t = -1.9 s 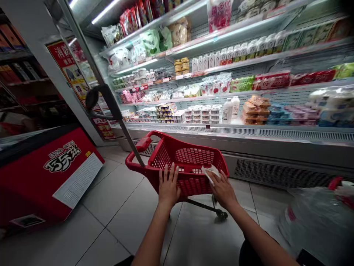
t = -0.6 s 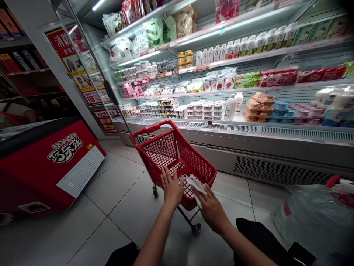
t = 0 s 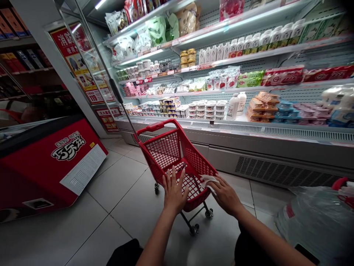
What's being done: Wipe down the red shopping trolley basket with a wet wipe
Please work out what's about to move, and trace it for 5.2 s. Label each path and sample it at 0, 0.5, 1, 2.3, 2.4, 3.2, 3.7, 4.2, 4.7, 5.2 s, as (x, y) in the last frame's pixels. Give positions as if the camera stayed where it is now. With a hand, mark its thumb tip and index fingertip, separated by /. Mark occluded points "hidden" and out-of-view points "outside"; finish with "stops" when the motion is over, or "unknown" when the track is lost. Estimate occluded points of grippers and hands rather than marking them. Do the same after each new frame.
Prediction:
white wet wipe: (209, 181) (189, 187) (181, 185) (206, 145) (205, 150) (200, 153) (189, 171) (187, 172) (193, 165) (200, 155)
left hand: (185, 186)/(184, 170) (178, 186)/(173, 172) (168, 188)/(167, 173) (174, 191)/(166, 176) (174, 192)/(166, 176) (175, 195)/(169, 179) (174, 196)/(168, 179) (173, 196)/(173, 182) (172, 196)/(174, 182) (174, 193)/(165, 178)
right hand: (212, 190)/(205, 184) (203, 194)/(189, 189) (191, 193)/(180, 184) (211, 156)/(202, 146) (208, 164)/(198, 154) (201, 166)/(196, 158) (193, 183)/(185, 177) (192, 186)/(183, 179) (195, 178)/(187, 172) (203, 164)/(197, 157)

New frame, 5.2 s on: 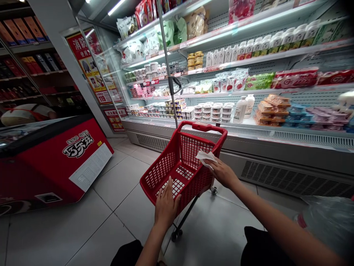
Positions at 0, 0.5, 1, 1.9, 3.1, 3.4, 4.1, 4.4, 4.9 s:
red shopping trolley: (182, 167) (185, 166) (185, 165) (185, 165) (187, 162) (188, 162) (193, 165) (193, 168) (194, 169)
white wet wipe: (206, 157) (196, 172) (199, 165) (204, 184) (208, 188) (227, 178) (217, 174) (199, 172) (223, 174)
left hand: (179, 194)/(171, 178) (189, 197)/(179, 177) (184, 205)/(175, 176) (177, 195)/(176, 178) (194, 200)/(193, 177) (188, 189)/(190, 171) (186, 181)/(189, 164) (184, 182)/(188, 164) (183, 186)/(189, 169)
right hand: (209, 167)/(203, 160) (202, 183)/(193, 178) (201, 175)/(194, 169) (209, 201)/(199, 192) (214, 205)/(205, 194) (229, 195)/(223, 181) (218, 190)/(215, 177) (198, 184)/(194, 173) (225, 188)/(219, 178)

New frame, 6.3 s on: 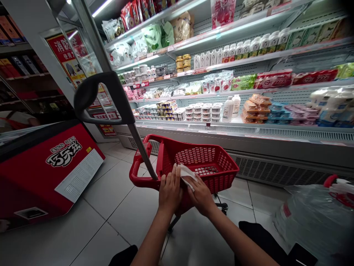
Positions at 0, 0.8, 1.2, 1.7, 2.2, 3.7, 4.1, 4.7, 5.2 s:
white wet wipe: (186, 174) (183, 175) (218, 169) (189, 174) (191, 176) (217, 169) (206, 173) (186, 176) (228, 174)
right hand: (188, 187)/(181, 177) (183, 188)/(176, 177) (216, 180)/(211, 170) (189, 188)/(183, 177) (189, 188)/(182, 177) (214, 179)/(208, 168) (207, 185)/(200, 173) (183, 190)/(179, 176) (227, 185)/(222, 173)

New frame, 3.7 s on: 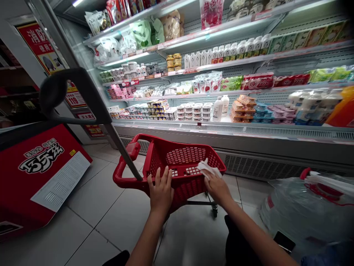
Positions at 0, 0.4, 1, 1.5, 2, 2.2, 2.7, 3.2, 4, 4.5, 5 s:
white wet wipe: (207, 168) (197, 173) (177, 178) (218, 173) (180, 178) (209, 173) (193, 179) (212, 181) (210, 185) (181, 182) (179, 187)
left hand: (172, 186)/(173, 170) (168, 188)/(171, 171) (166, 186)/(168, 168) (167, 190)/(170, 172) (166, 189)/(168, 171) (165, 189)/(168, 171) (169, 187)/(169, 170) (172, 193)/(177, 174) (169, 187)/(169, 168) (170, 184)/(172, 171) (169, 184)/(168, 172)
right hand: (204, 178)/(199, 168) (198, 185)/(191, 174) (174, 191)/(170, 177) (217, 184)/(212, 173) (183, 195)/(175, 182) (211, 185)/(204, 175) (191, 191)/(185, 178) (213, 194)/(207, 180) (208, 195)/(201, 182) (186, 201)/(176, 184) (183, 206)/(172, 189)

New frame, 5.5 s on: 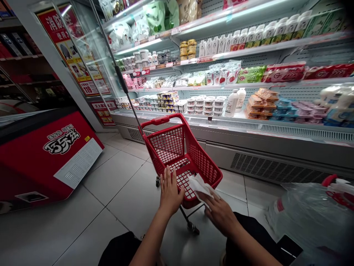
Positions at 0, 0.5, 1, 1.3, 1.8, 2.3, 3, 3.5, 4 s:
red shopping trolley: (181, 160) (179, 158) (179, 158) (176, 158) (171, 162) (174, 163) (185, 163) (189, 163) (189, 163)
white wet wipe: (200, 186) (192, 195) (208, 179) (188, 191) (198, 188) (175, 203) (197, 164) (194, 175) (212, 164)
left hand: (179, 184)/(174, 167) (190, 190)/(182, 172) (193, 193)/(183, 171) (185, 190)/(175, 172) (185, 203)/(180, 182) (167, 197)/(160, 178) (174, 192)/(170, 175) (177, 193)/(174, 176) (177, 193)/(175, 177)
right hand: (209, 206)/(197, 192) (195, 216)/(182, 198) (215, 193)/(206, 182) (198, 217)/(184, 199) (209, 201)/(195, 192) (190, 212)/(173, 208) (208, 173)/(201, 161) (196, 194)/(183, 181) (210, 179)/(203, 167)

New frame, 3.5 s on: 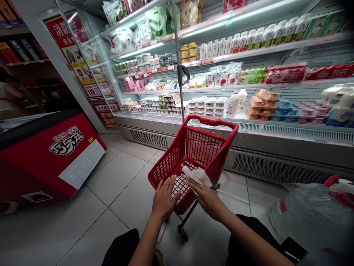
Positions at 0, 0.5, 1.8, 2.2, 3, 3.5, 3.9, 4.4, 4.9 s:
white wet wipe: (196, 176) (214, 164) (196, 172) (214, 158) (214, 157) (213, 156) (177, 187) (206, 162) (220, 153)
left hand: (179, 193)/(177, 177) (179, 193)/(177, 177) (188, 199)/(185, 181) (180, 192)/(181, 178) (178, 192)/(173, 173) (178, 190)/(169, 170) (176, 192)/(167, 170) (181, 194)/(177, 175) (165, 190)/(170, 183)
right hand: (198, 195)/(185, 182) (211, 179)/(205, 167) (201, 182)/(191, 174) (217, 168)/(206, 158) (217, 170)/(205, 159) (218, 167)/(206, 158) (181, 201)/(168, 193) (209, 176)/(198, 164) (224, 165)/(214, 153)

